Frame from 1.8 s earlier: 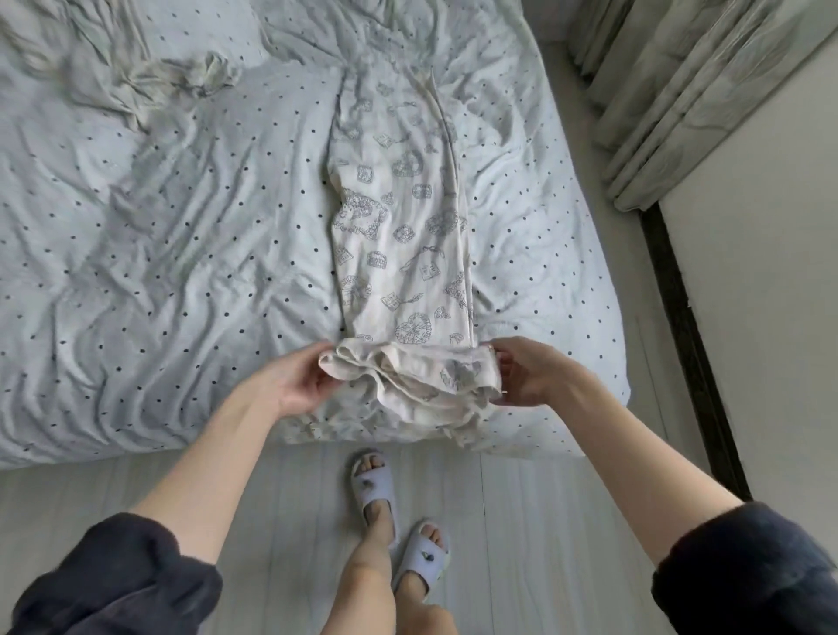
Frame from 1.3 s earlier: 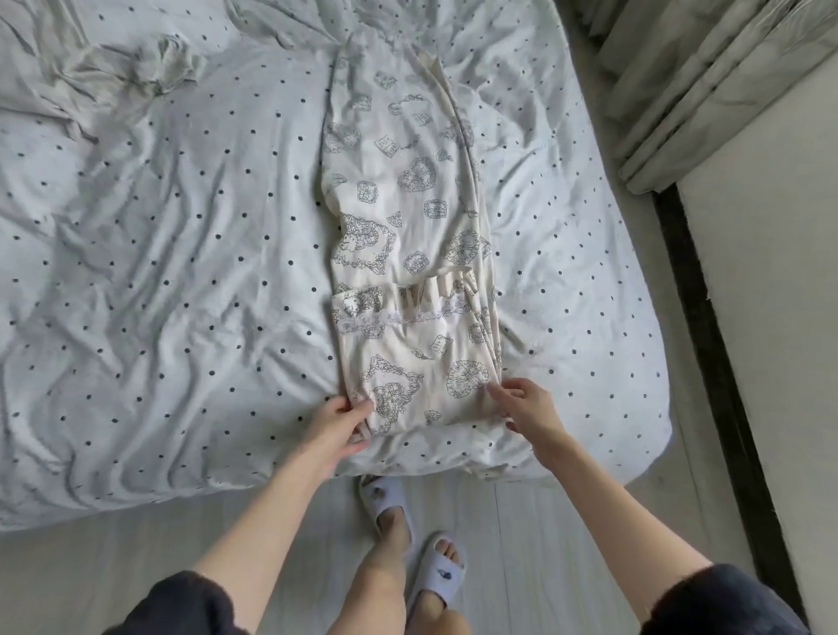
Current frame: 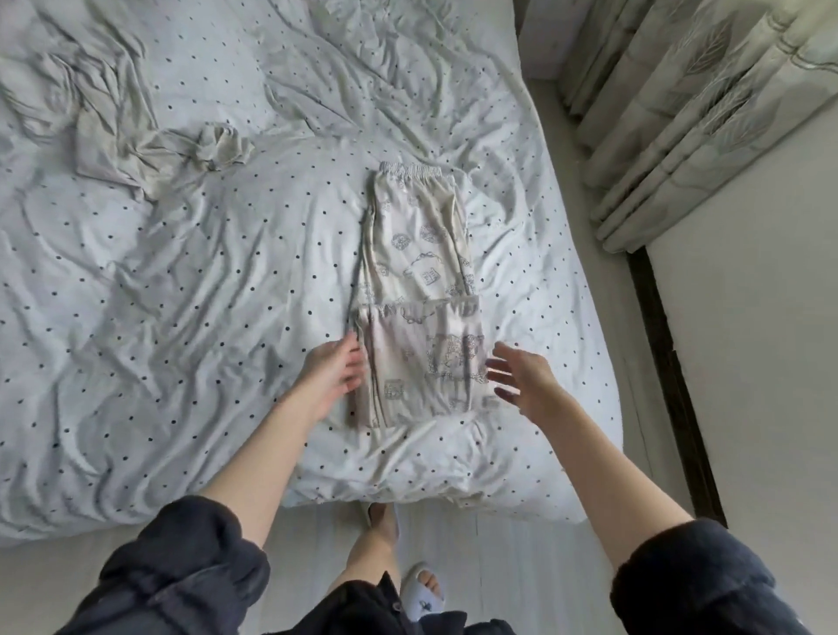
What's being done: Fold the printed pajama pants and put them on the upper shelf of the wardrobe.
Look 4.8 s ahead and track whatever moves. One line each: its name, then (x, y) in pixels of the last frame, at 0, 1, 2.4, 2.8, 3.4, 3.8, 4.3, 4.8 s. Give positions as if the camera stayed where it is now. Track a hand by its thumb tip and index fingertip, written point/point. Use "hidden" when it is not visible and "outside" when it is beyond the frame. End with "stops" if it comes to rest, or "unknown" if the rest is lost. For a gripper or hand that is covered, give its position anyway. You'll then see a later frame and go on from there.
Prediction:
white printed pajama pants: (419, 304) (422, 300) (423, 291) (421, 292) (423, 288) (424, 299) (424, 310) (417, 259)
left hand: (354, 334)/(361, 347) (379, 375)/(384, 380) (378, 286)/(371, 291) (377, 267)/(372, 274) (391, 295)/(382, 321) (380, 307)/(378, 316) (402, 313)/(394, 321) (342, 225)/(356, 247)
right hand: (493, 348)/(485, 361) (478, 373)/(488, 385) (470, 263)/(474, 272) (456, 257)/(470, 264) (474, 271)/(485, 294) (476, 290)/(493, 302) (465, 302)/(477, 323) (491, 234)/(485, 251)

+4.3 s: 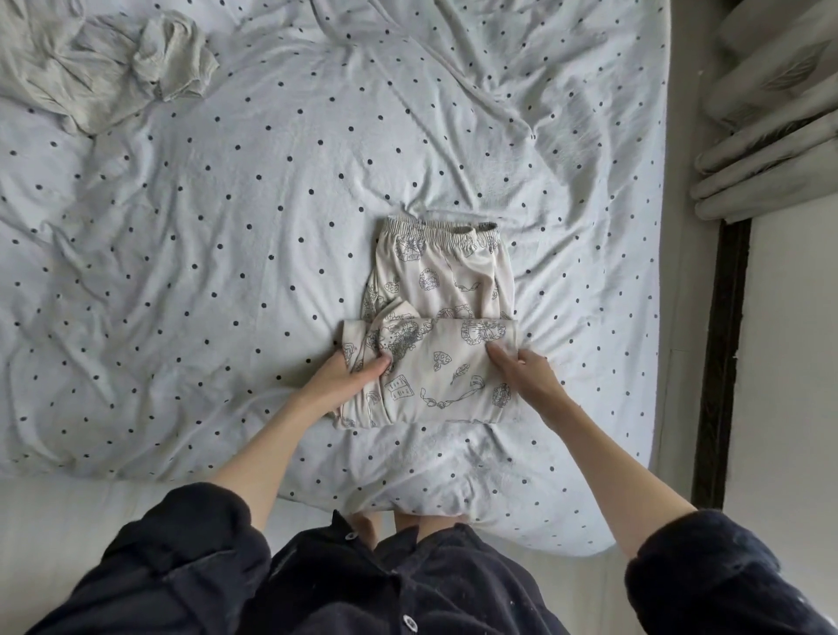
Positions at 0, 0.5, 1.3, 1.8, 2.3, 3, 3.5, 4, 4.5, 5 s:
white printed pajama pants: (432, 335) (429, 280) (436, 288) (484, 452) outside hidden hidden hidden hidden hidden
left hand: (397, 356)/(390, 349) (323, 233)/(343, 260) (385, 288)/(380, 278) (418, 426)/(431, 363) outside unknown
right hand: (485, 343)/(497, 359) (541, 268)/(525, 293) (497, 294)/(518, 308) (555, 512)/(588, 579) outside unknown

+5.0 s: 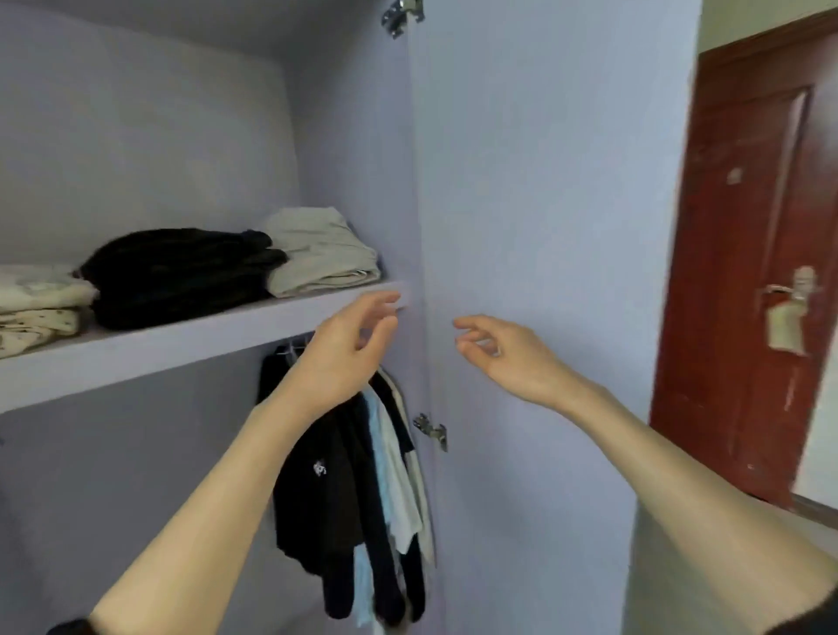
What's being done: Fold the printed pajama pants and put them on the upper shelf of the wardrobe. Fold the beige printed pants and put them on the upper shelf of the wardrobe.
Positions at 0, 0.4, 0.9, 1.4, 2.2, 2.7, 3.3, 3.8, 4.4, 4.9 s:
left hand: (395, 319)/(406, 293) outside unknown
right hand: (459, 345)/(448, 325) outside unknown

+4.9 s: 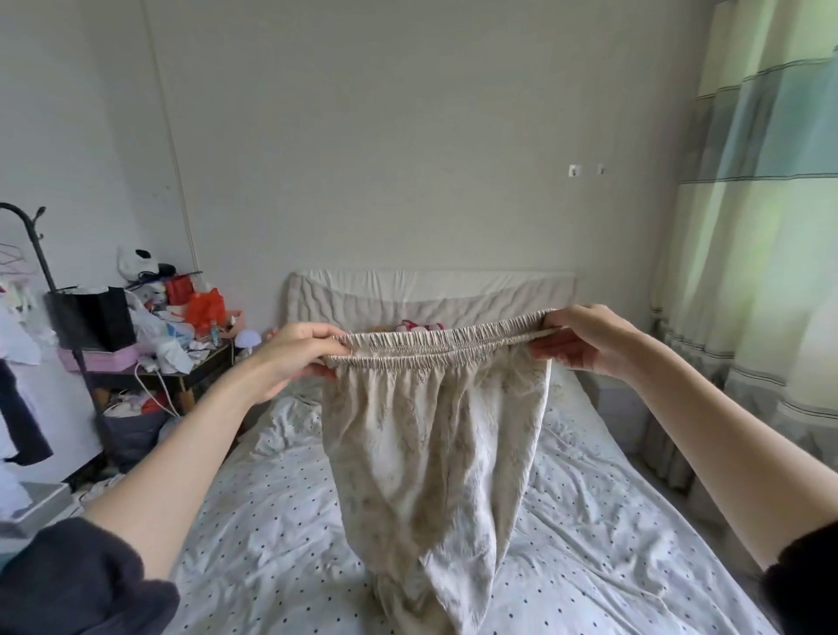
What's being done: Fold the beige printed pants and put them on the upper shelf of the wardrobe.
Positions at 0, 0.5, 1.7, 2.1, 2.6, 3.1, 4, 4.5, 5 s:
beige printed pants: (435, 471) (425, 497) (446, 499) outside (451, 515) (438, 548) (441, 603) (441, 603) (426, 622)
left hand: (350, 354)/(358, 348) (331, 384)/(337, 379) outside outside (362, 323)/(351, 318) (395, 420)/(384, 414) (386, 546)/(374, 521) outside outside
right hand: (542, 326)/(534, 332) (525, 369)/(528, 372) outside unknown

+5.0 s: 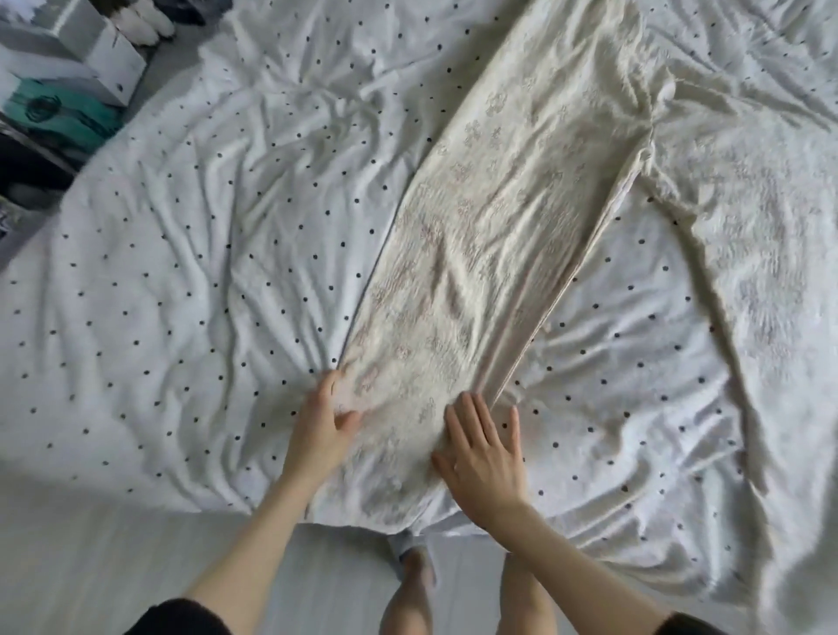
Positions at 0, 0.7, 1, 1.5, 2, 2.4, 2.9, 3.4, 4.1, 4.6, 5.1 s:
beige printed pants: (602, 177) (640, 167) (640, 256) (632, 274) (652, 285) (648, 292) (667, 280) (662, 284) (716, 309) (709, 307) (704, 292)
left hand: (358, 408)/(345, 368) (587, 431)/(564, 437) (832, 474)/(812, 449) (815, 511)/(801, 484) (837, 527)/(820, 510) (837, 540)/(808, 513) outside outside outside outside outside
right hand: (439, 454)/(455, 426) (665, 470)/(641, 461) outside outside outside outside outside outside outside outside outside

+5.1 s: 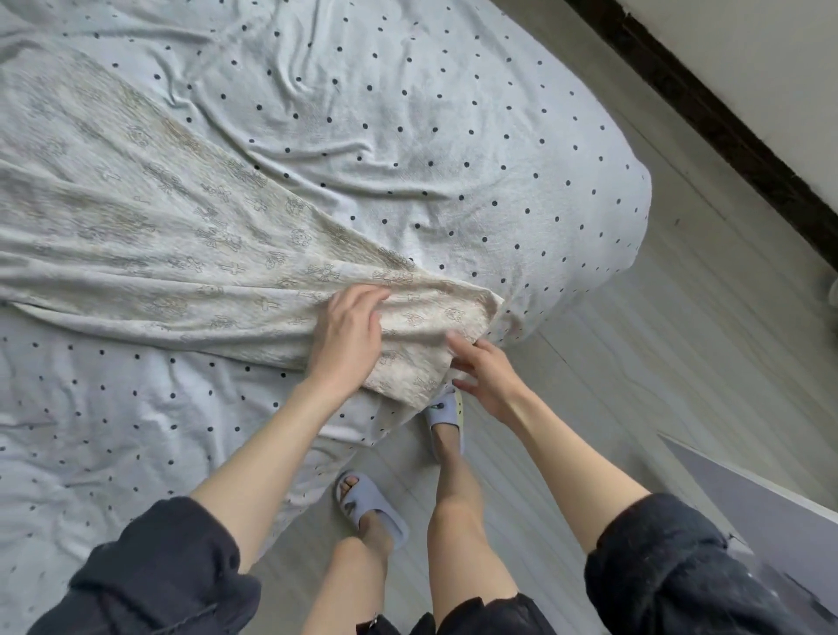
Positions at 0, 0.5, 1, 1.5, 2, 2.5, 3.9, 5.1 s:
beige printed pants: (164, 236) (175, 235) (154, 220) (154, 238) (111, 204) (112, 184) (51, 162) (183, 238)
left hand: (370, 309)/(383, 285) (340, 265)/(346, 246) (333, 245)/(331, 218) (137, 204)/(148, 191) (94, 82)/(102, 74) (74, 81)/(81, 76) outside (233, 303)/(232, 314)
right hand: (442, 336)/(448, 345) (441, 370)/(449, 379) (399, 260)/(407, 253) (232, 210)/(257, 223) (225, 169)/(243, 186) (176, 118)/(210, 136) outside (340, 237)/(358, 248)

